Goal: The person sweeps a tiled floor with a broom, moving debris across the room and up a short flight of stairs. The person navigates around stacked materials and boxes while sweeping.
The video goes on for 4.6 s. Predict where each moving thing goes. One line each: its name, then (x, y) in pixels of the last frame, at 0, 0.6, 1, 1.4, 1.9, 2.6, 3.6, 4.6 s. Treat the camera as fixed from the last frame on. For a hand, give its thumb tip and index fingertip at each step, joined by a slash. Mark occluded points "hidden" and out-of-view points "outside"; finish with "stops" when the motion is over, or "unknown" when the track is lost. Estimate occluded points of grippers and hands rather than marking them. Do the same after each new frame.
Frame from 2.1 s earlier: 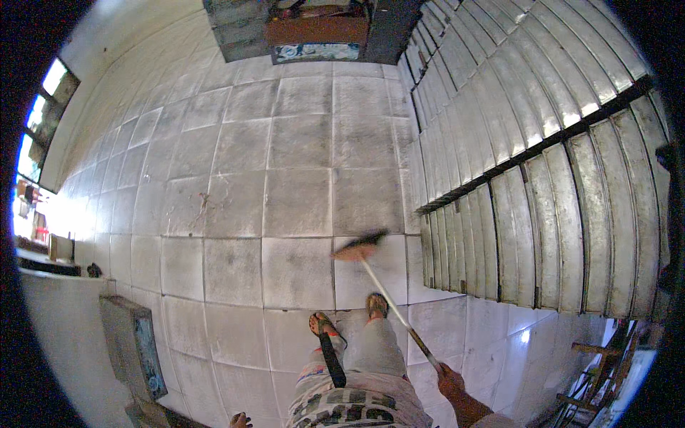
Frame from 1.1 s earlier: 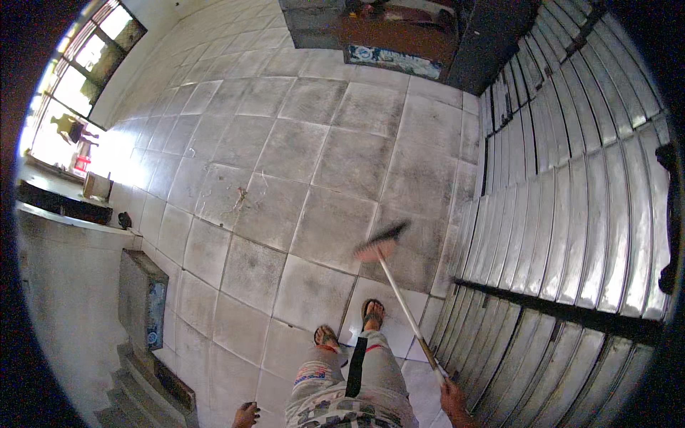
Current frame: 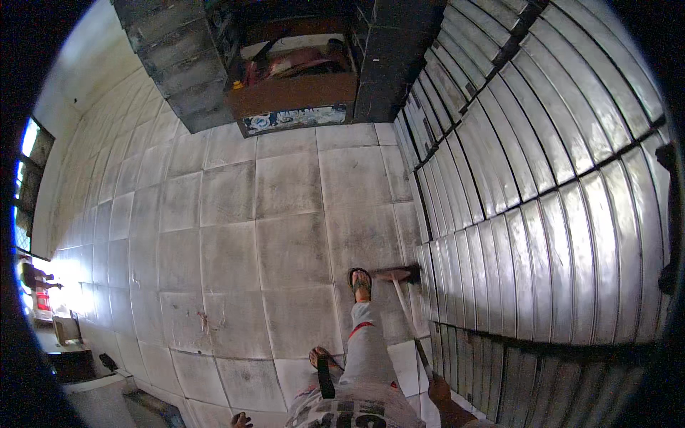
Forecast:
pink broom with black bristles and long handle: (408, 316) (368, 194) (378, 161) (383, 123) (400, 129) (313, 132) (273, 133) (225, 114)
left hand: (242, 415)/(240, 412) (257, 370)/(255, 371) (248, 333)/(249, 336) (228, 296)/(227, 301) (287, 264)/(285, 274) (342, 295)/(340, 309) (272, 309)/(282, 319) (242, 202)/(256, 222)
right hand: (432, 375)/(431, 370) (427, 247)/(427, 245) (415, 196)/(419, 196) (399, 160)/(402, 162) (454, 154)/(455, 155) (380, 130)/(378, 130) (326, 123)/(330, 122) (258, 95)/(258, 95)

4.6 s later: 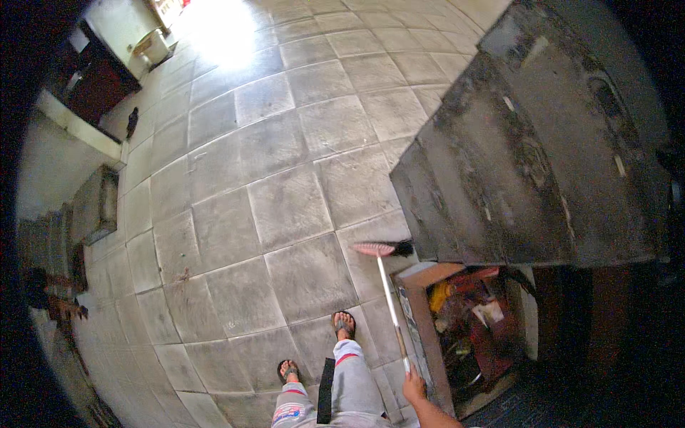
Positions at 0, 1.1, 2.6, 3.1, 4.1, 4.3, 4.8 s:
pink broom with black bristles and long handle: (390, 301) (309, 397) (265, 350) (280, 282) (196, 368) (207, 310) (181, 263)
right hand: (406, 371)/(412, 360) (375, 378)/(370, 366) (328, 304)/(313, 299) (326, 225)/(316, 226) (213, 340)/(208, 341) (224, 266)/(223, 266) (183, 224)/(188, 218)

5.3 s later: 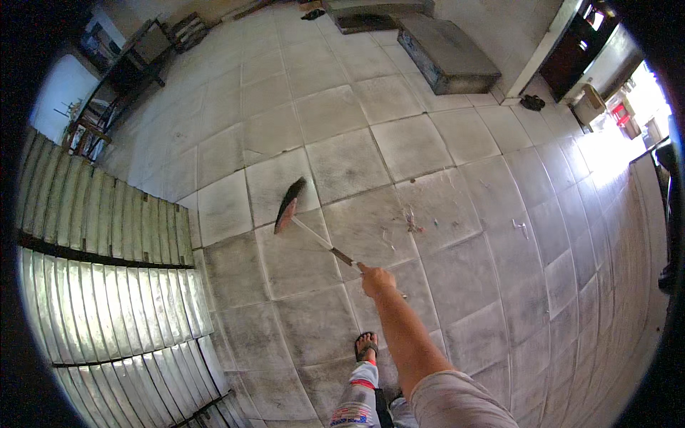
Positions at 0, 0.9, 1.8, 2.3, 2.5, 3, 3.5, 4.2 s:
pink broom with black bristles and long handle: (320, 240) (436, 318) (566, 353) (444, 425) outside (542, 383) (499, 417) outside
left hand: outside outside (316, 409)/(310, 404) (361, 292)/(348, 287) (391, 286)/(374, 277) (474, 319)/(451, 306) (521, 330)/(506, 313) (519, 333)/(501, 322)
right hand: (368, 279)/(366, 266) (503, 377)/(502, 365) (562, 398)/(561, 400) outside outside (506, 414)/(498, 415) outside outside

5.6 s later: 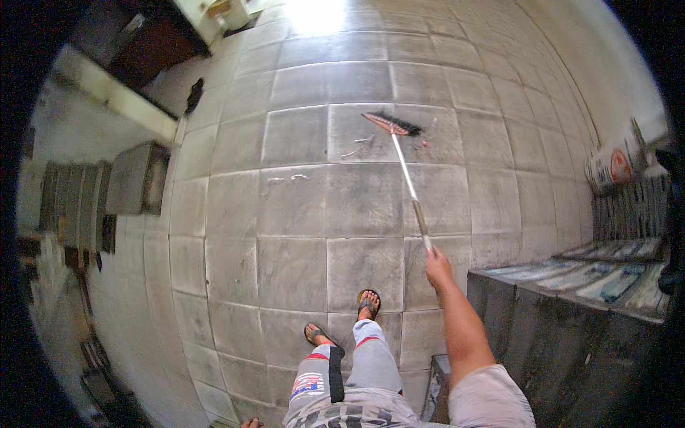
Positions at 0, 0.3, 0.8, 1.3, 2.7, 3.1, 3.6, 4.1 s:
pink broom with black bristles and long handle: (410, 185) (408, 276) (429, 327) (262, 280) (230, 212) (172, 332) (205, 270) (196, 205)
left hand: (256, 418)/(258, 418) (272, 421)/(276, 421) (246, 421)/(250, 421) outside (302, 396)/(312, 395) (315, 405)/(320, 404) (274, 413)/(284, 412) (259, 400)/(270, 400)
right hand: (431, 252)/(435, 249) (439, 366)/(443, 365) (436, 377)/(441, 380) (339, 323)/(345, 307) (267, 174)/(268, 168) (183, 308)/(181, 307) (215, 235)/(214, 233) (199, 181)/(207, 169)

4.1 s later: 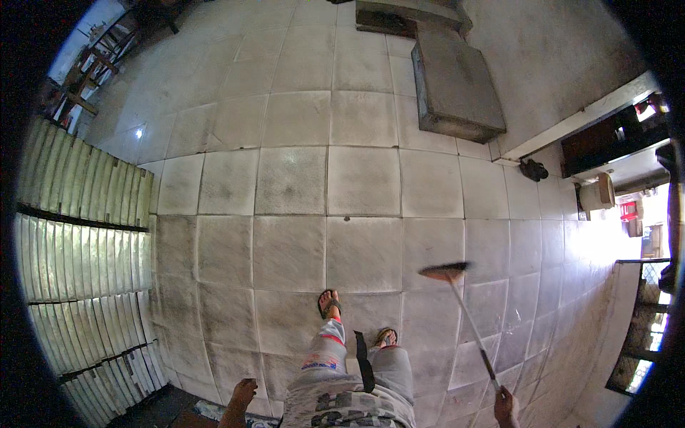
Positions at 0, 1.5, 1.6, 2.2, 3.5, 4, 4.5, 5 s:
pink broom with black bristles and long handle: (472, 325) (337, 263) (336, 264) (517, 367) (530, 292) (481, 173) (565, 258) (552, 213)
left hand: (253, 379)/(254, 381) (233, 385)/(233, 386) (230, 388)/(230, 389) (309, 374)/(304, 374) (292, 255)/(288, 262) (358, 254)/(346, 257) (418, 233)/(408, 236) (445, 140)/(433, 141)
right hand: (497, 390)/(502, 385) (382, 315)/(381, 304) (375, 306)/(371, 294) (526, 405)/(525, 405) (543, 332)/(541, 335) (508, 222)/(505, 217) (580, 299)/(576, 302) (562, 247)/(559, 248)

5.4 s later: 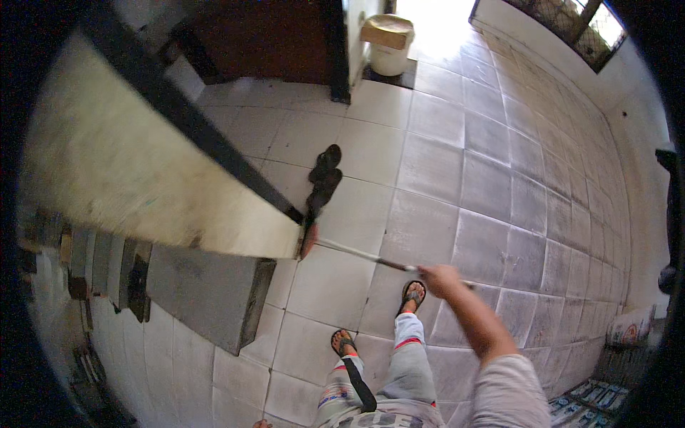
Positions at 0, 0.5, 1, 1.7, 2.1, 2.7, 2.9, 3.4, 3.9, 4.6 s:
pink broom with black bristles and long handle: (364, 255) (516, 226) (428, 250) (473, 309) (413, 334) (452, 351) (380, 410) outside (510, 302) outside
left hand: (262, 423)/(263, 420) (311, 416)/(310, 418) (302, 393)/(297, 395) (267, 278)/(260, 276) (260, 264)/(256, 263) (298, 265)/(294, 263) (311, 286)/(305, 282) (326, 305)/(317, 302) (357, 277)/(346, 275) (427, 253)/(416, 253)
right hand: (425, 278)/(422, 270) (559, 245)/(556, 242) (471, 266)/(464, 262) (435, 398)/(443, 396) (372, 393)/(370, 397) (383, 413)/(375, 420) outside outside (493, 345)/(492, 345) outside

